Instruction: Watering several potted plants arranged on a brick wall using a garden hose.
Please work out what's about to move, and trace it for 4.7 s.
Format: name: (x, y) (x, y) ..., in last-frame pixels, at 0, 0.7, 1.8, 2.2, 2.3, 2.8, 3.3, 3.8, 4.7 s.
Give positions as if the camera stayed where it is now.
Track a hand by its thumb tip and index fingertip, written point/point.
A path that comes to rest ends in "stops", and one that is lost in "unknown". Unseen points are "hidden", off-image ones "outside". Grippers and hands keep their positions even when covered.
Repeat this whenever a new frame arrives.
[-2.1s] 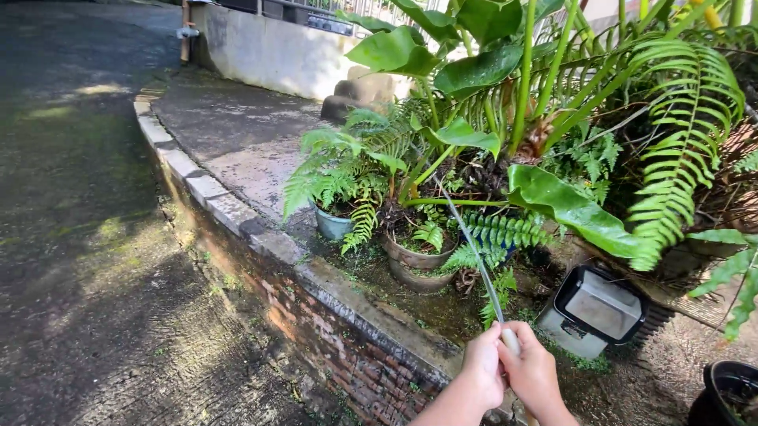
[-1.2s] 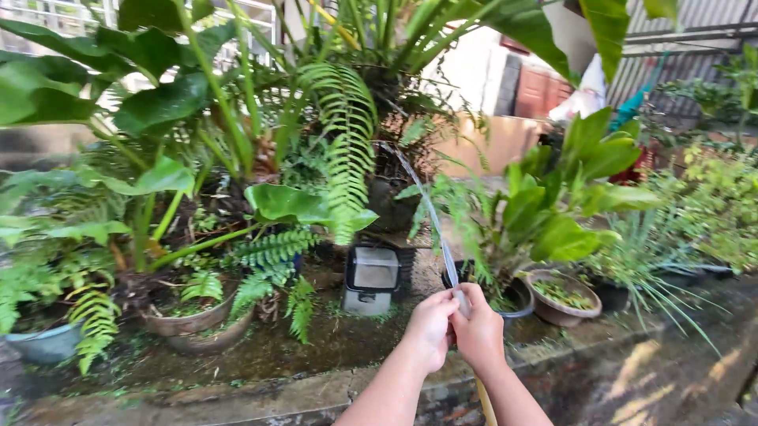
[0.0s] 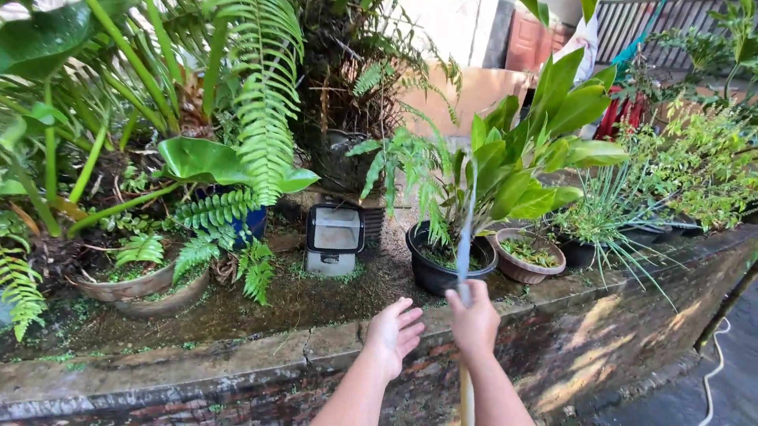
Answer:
beige garden hose: (467, 391) outside outside outside outside outside (433, 425) (461, 369) (474, 285)
left hand: (406, 300)/(412, 301) (476, 353)/(486, 344) (453, 360)/(462, 385) (451, 369)/(457, 386) (451, 372)/(456, 390) (448, 376)/(451, 400) (450, 349)/(452, 375) (452, 316)/(469, 330) (404, 288)/(426, 297)
right hand: (446, 293)/(453, 291) (477, 340)/(481, 344) (450, 316)/(463, 304) (445, 316)/(457, 312) (442, 318)/(454, 313) (441, 332)/(448, 332) (458, 307)/(466, 308) (438, 270)/(446, 263) (443, 186)/(449, 177)

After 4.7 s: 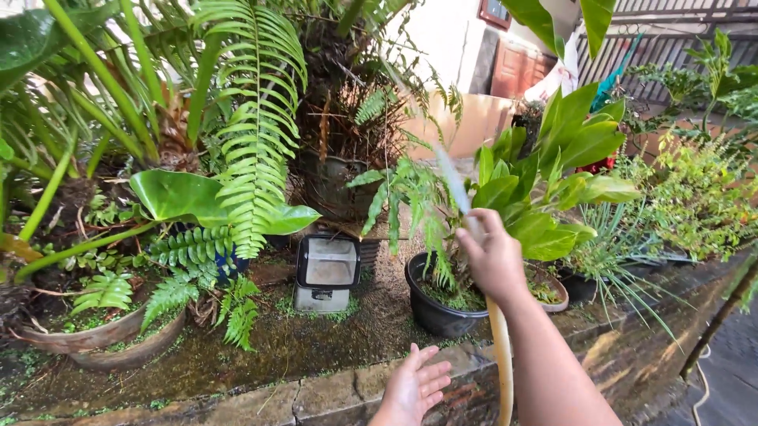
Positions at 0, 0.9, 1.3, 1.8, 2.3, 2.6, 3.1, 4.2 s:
beige garden hose: (501, 349) (506, 333) (509, 336) (514, 342) (461, 329) (490, 375) outside (460, 358)
left hand: (412, 343)/(435, 350) (408, 332)/(431, 341) (408, 332)/(431, 343) (411, 335)/(434, 345) (419, 339)/(440, 340) (428, 357)/(449, 357) (450, 381)/(468, 382) (437, 294)/(438, 281)
right hand: (462, 232)/(468, 220) (469, 237)/(475, 226) (474, 238)/(478, 227) (482, 243)/(486, 233) (450, 333)/(454, 320) (481, 373)/(487, 363) (526, 390)/(535, 385) (462, 369)/(472, 361)

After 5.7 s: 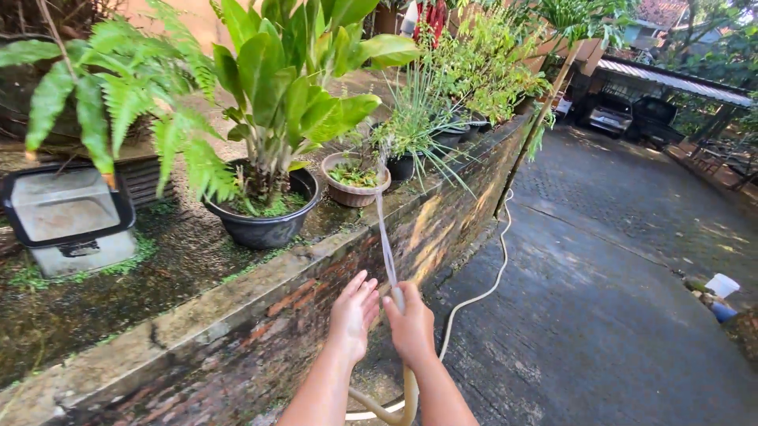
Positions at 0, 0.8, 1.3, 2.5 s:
beige garden hose: (410, 396) (405, 404) (401, 391) (389, 394)
left hand: (367, 286)/(364, 273) (369, 287)/(366, 274) (348, 296)/(346, 279) (366, 303)/(372, 293)
right hand: (388, 300)/(392, 293) (381, 313)/(385, 309) (409, 296)/(416, 293) (381, 302)/(387, 297)

